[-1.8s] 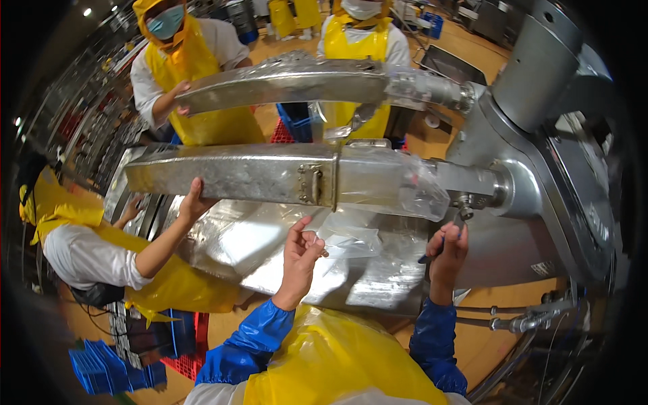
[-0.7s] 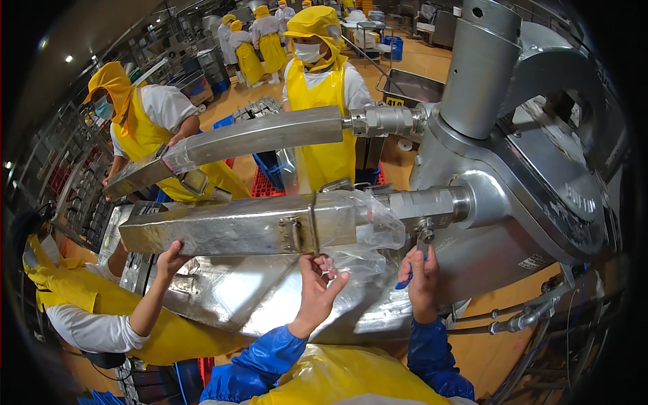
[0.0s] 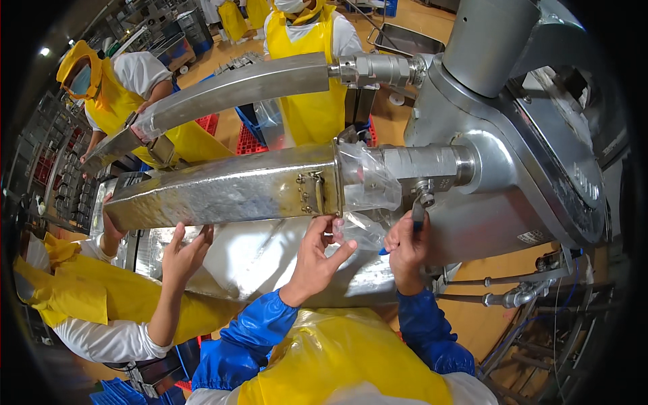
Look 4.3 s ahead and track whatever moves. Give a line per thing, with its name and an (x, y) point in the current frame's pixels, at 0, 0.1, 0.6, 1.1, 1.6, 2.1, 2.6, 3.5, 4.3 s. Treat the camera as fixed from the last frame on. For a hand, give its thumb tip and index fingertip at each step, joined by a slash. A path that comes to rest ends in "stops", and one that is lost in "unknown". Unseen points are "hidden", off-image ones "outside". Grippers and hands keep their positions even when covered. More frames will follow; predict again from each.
valve lever with blue grip: (402, 236) (394, 236) (352, 239) (351, 236) (422, 230) (411, 236) stops
clear plastic bag: (359, 231) (359, 231) (293, 234) (276, 249) (283, 258) (305, 271) (254, 264) (183, 192) (248, 194)
left hand: (353, 244)/(342, 222) (352, 245)/(341, 222) (279, 231)/(267, 226) (273, 246)/(263, 226) (292, 255)/(286, 236) (320, 279)/(318, 267) (266, 275)/(267, 275) (199, 206)/(199, 205) (398, 214)/(395, 203)
right hand: (405, 219)/(405, 220) (402, 219)/(397, 219) (415, 213)/(395, 210) (424, 202)/(404, 198) (425, 204)/(428, 198) (353, 270)/(351, 267) (278, 237)/(280, 237) (232, 166)/(230, 170) (393, 279)/(391, 281)

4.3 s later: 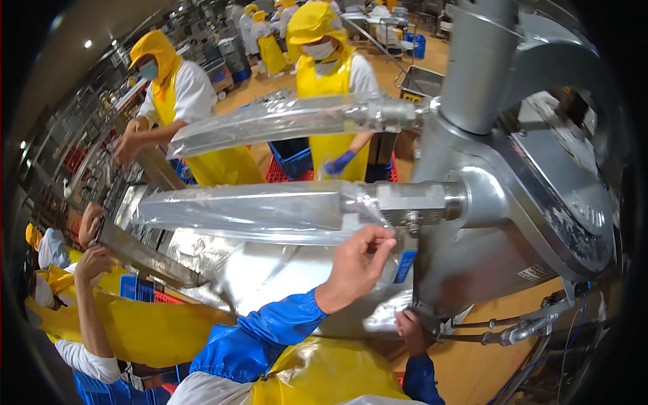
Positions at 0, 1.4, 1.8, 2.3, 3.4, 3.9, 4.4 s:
clear plastic bag: hidden (313, 295) (342, 277) (339, 282) (320, 276) (334, 279) (333, 282)
left hand: (392, 245)/(390, 235) (297, 298)/(299, 300) (319, 301)/(313, 300) (309, 291)/(311, 282) (307, 281)/(305, 284) (321, 284)/(321, 281) (314, 285)/(313, 281)
right hand: (396, 315)/(395, 318) (319, 304)/(319, 294) (361, 295)/(364, 291) (363, 291)/(364, 281) (404, 271)/(392, 274) (427, 246)/(418, 246) (415, 249)/(416, 243)

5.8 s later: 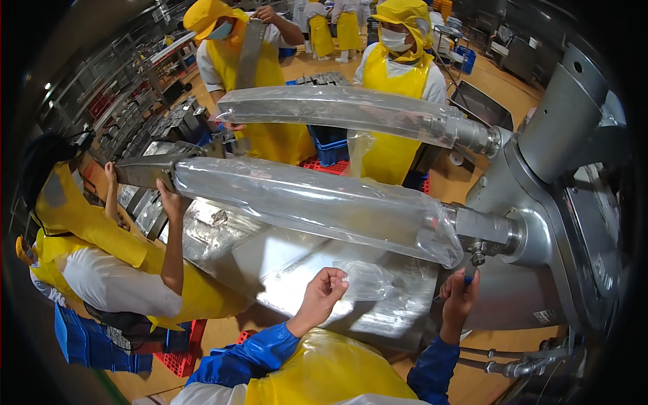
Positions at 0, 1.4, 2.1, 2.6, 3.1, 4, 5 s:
valve lever with blue grip: (466, 277) (463, 279) (461, 283) (460, 282) (463, 279) (418, 279) (466, 286)
clear plastic bag: (367, 281) (383, 262) (400, 266) (414, 269) (420, 271) (368, 258) (363, 279)
left hand: (347, 285)/(344, 276) (372, 263)/(355, 240) (393, 277)/(381, 256) (403, 284)/(394, 261) (414, 292)/(404, 268) (353, 263)/(339, 251) (354, 280)/(344, 253)
right hand: (459, 274)/(459, 273) (455, 275)/(456, 272) (456, 274)/(456, 273) (449, 275)/(453, 273) (449, 275)/(452, 275) (458, 270)/(444, 267) (466, 269)/(471, 262)

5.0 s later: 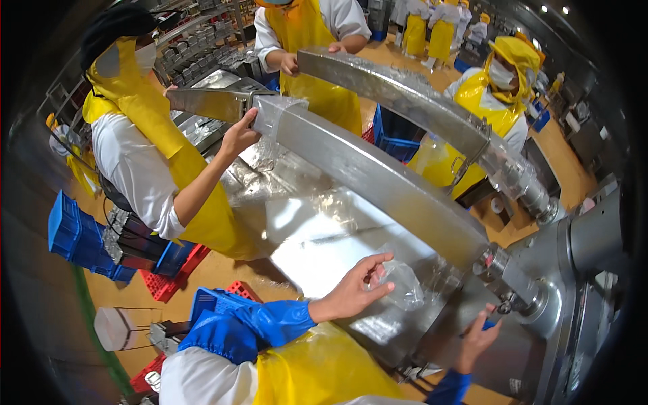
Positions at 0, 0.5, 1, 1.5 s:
valve lever with blue grip: (484, 326) (468, 320) stops
clear plastic bag: (400, 283) (408, 297) (361, 294) (294, 204)
left hand: (392, 281)/(391, 252) (394, 303)/(395, 279) (361, 290)/(358, 272) (269, 194)/(275, 196)
right hand: (483, 312)/(489, 307) (487, 304)/(476, 292) (365, 302)/(372, 298) (312, 192)/(311, 197)

